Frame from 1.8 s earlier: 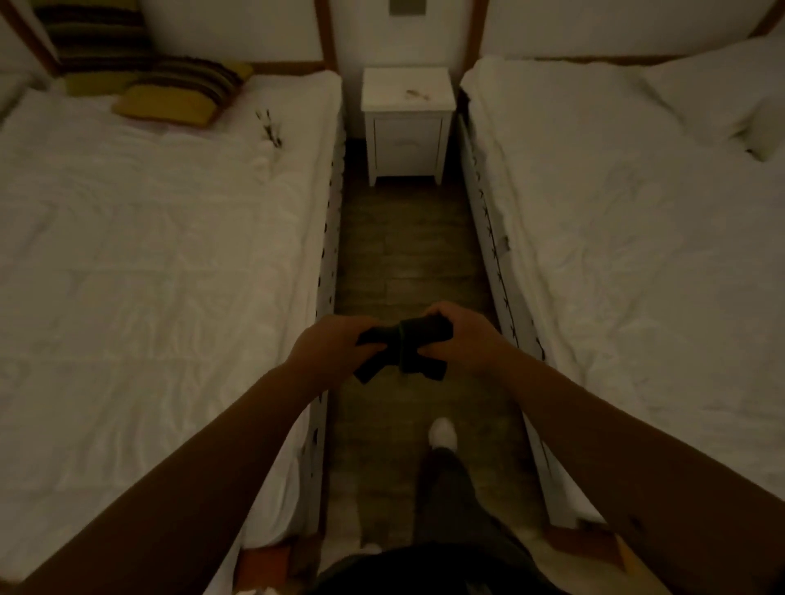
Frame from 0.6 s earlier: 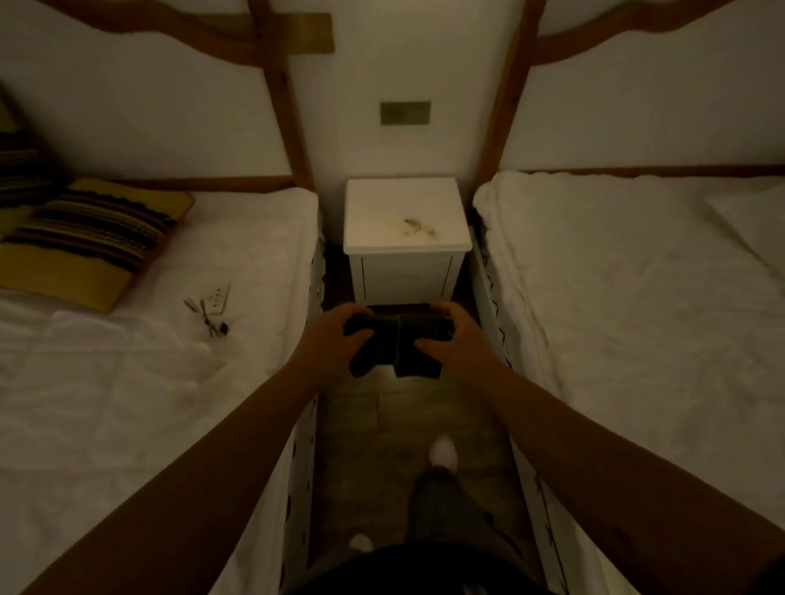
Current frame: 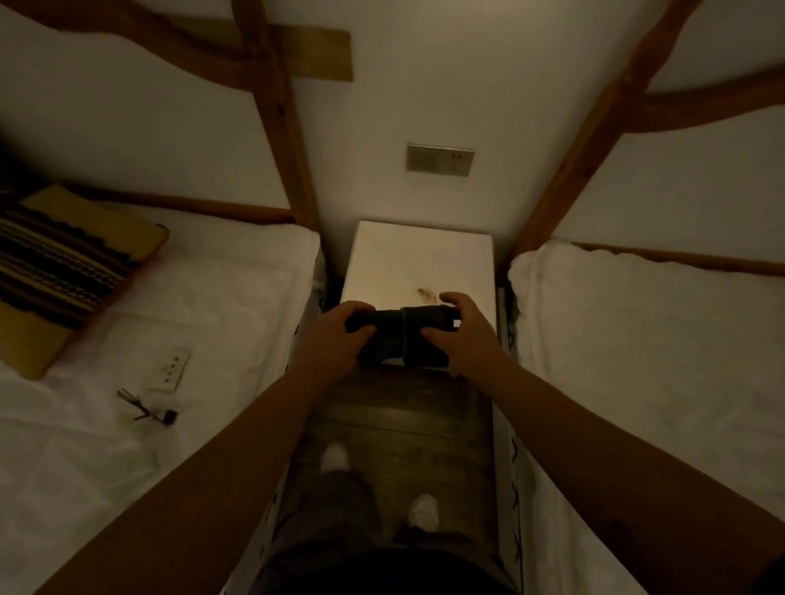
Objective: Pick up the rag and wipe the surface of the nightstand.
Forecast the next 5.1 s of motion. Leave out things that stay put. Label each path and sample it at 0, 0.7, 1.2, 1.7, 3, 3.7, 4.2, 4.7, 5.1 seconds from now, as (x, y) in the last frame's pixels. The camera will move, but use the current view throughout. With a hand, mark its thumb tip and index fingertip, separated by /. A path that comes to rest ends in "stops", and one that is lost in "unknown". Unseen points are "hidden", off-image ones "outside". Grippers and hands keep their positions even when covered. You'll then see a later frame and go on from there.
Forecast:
dark green rag: (404, 336) (386, 249) (380, 256) (375, 279) (394, 290) (404, 295) (458, 301) (382, 303) (435, 302)
left hand: (371, 327)/(375, 307) (368, 243)/(370, 231) (370, 277)/(364, 260) (365, 285)/(360, 274) (375, 290)/(375, 279) (375, 289)/(376, 278) (376, 287)/(377, 276) (367, 296)/(365, 284) (366, 295)/(365, 285)
right hand: (422, 330)/(438, 294) (398, 245)/(406, 237) (377, 265)/(377, 249) (376, 286)/(377, 273) (399, 296)/(397, 287) (407, 305)/(410, 291) (452, 309)/(469, 299) (382, 318)/(388, 302) (437, 313)/(443, 296)

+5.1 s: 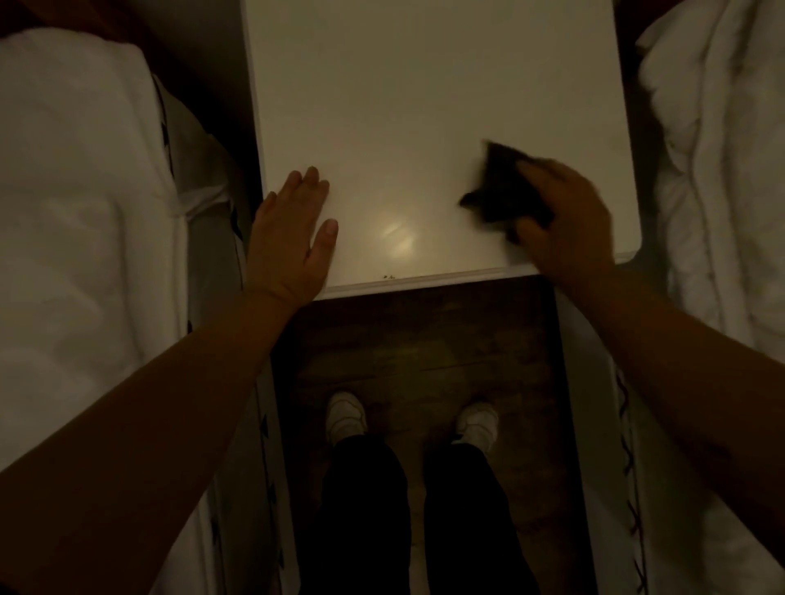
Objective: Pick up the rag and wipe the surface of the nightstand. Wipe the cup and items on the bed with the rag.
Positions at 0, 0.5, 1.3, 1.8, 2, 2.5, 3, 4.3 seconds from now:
dark green rag: (507, 190) (409, 232) (392, 279) (569, 226) (461, 240) outside outside outside
left hand: (331, 218)/(318, 181) (306, 207)/(301, 179) (330, 286)/(318, 248) (353, 319)/(317, 276) (338, 350)/(289, 301) outside outside outside
right hand: (519, 220)/(525, 169) (419, 266)/(424, 221) (414, 306)/(388, 286) (585, 254)/(581, 246) (473, 272)/(468, 222) outside outside outside

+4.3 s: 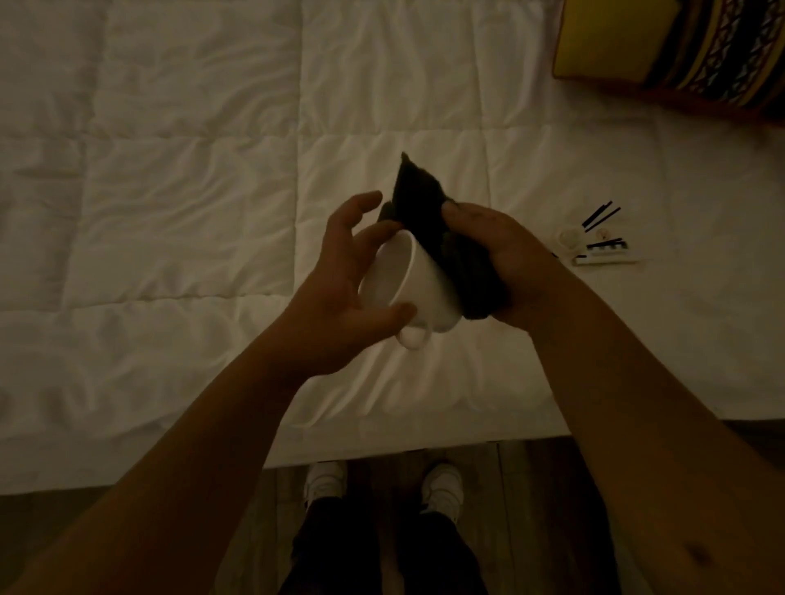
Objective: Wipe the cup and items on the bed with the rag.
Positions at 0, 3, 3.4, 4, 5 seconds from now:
dark green rag: (444, 239) (467, 267) (456, 286) (442, 312) (450, 373)
white cup: (411, 285) hidden hidden (404, 244) (410, 252)
right hand: (443, 206)/(413, 211) (467, 209)/(446, 201) unknown

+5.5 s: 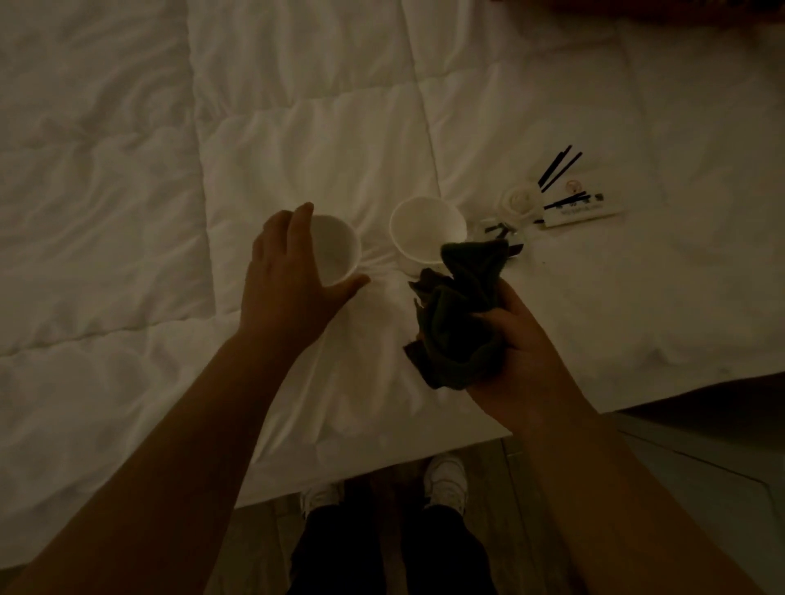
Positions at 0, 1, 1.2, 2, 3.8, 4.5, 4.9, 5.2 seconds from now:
dark green rag: (457, 314) (433, 352) (452, 319) (450, 301) (515, 250) (520, 286) (419, 398) (415, 403)
white cup: (427, 231) (406, 327) (401, 352) (401, 327) (437, 278) (417, 304) (434, 277) (444, 260)
left hand: (370, 278)/(307, 204) (443, 363)/(453, 299) (429, 394)/(405, 274) (408, 364)/(382, 251) (402, 281)/(406, 241) (474, 353)/(396, 222) (434, 362)/(472, 273) (408, 380)/(471, 311)
right hand: (457, 313)/(444, 265) (426, 279)/(416, 268) (420, 261)/(405, 264) (413, 256)/(379, 265) (545, 233)/(508, 201) (492, 305)/(514, 255) (389, 457)/(382, 371) (407, 427)/(415, 424)

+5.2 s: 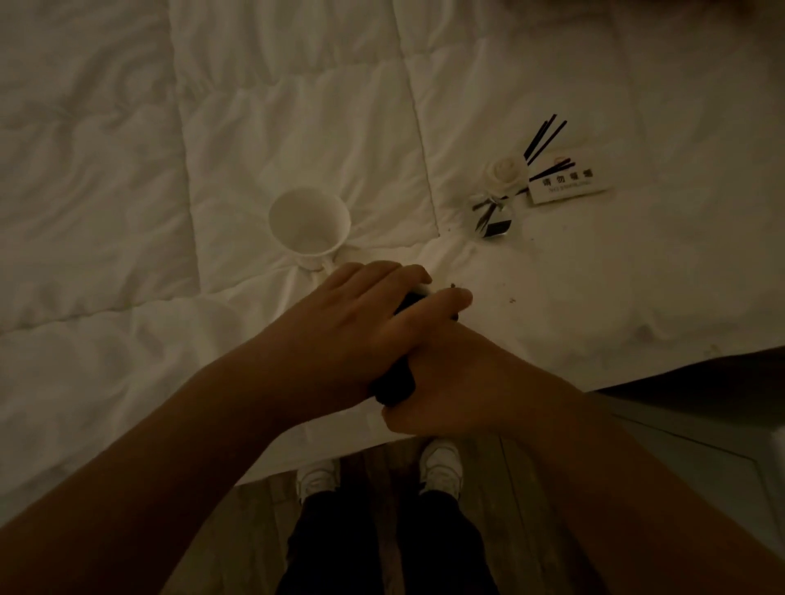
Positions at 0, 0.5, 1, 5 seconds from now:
dark green rag: (396, 374) (573, 304) (651, 291) hidden
white cup: (426, 229) (444, 206) (411, 198) (411, 198)
glass reed diffuser with white flower: (494, 218) (494, 218) (494, 218) (687, 166)
left hand: (392, 353)/(452, 281) (469, 250)/(430, 137) (498, 247)/(475, 207) (669, 152)/(671, 121)
right hand: (389, 399)/(395, 392) (586, 322)/(572, 250) (689, 301)/(666, 240) unknown

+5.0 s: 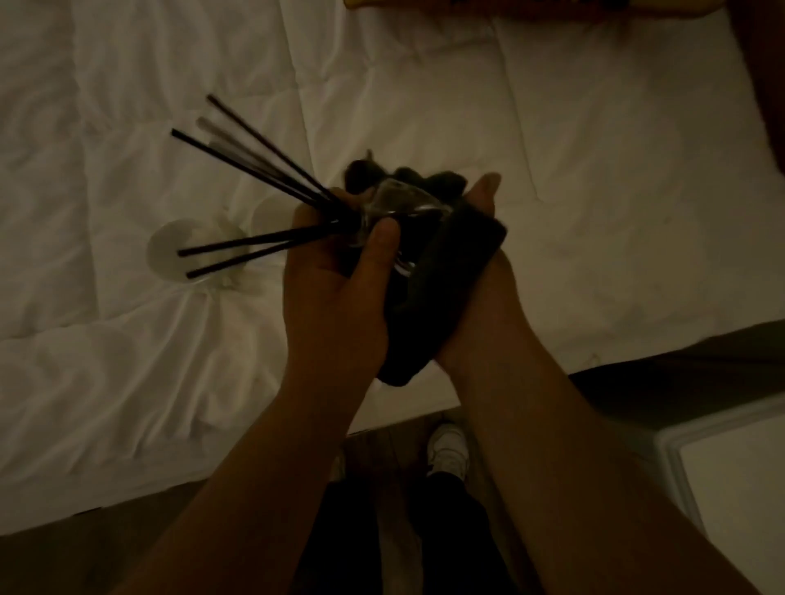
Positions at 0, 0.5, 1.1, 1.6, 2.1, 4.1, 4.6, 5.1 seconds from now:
dark green rag: hidden hidden (518, 317) (587, 307) (621, 271) hidden (549, 307) (580, 305)
glass reed diffuser with white flower: (400, 223) (426, 241) (402, 213) (388, 223) stops
white no-smoking sign: (449, 194) (449, 194) (449, 194) (449, 194) (451, 191) (520, 220) (488, 294) (540, 276)
left hand: (385, 211)/(371, 188) (414, 244)/(408, 214) (396, 200)/(391, 178) (388, 215)/(377, 195) (485, 232)/(479, 186) (538, 246)/(485, 182) (504, 273)/(511, 278) (541, 297)/(527, 286)

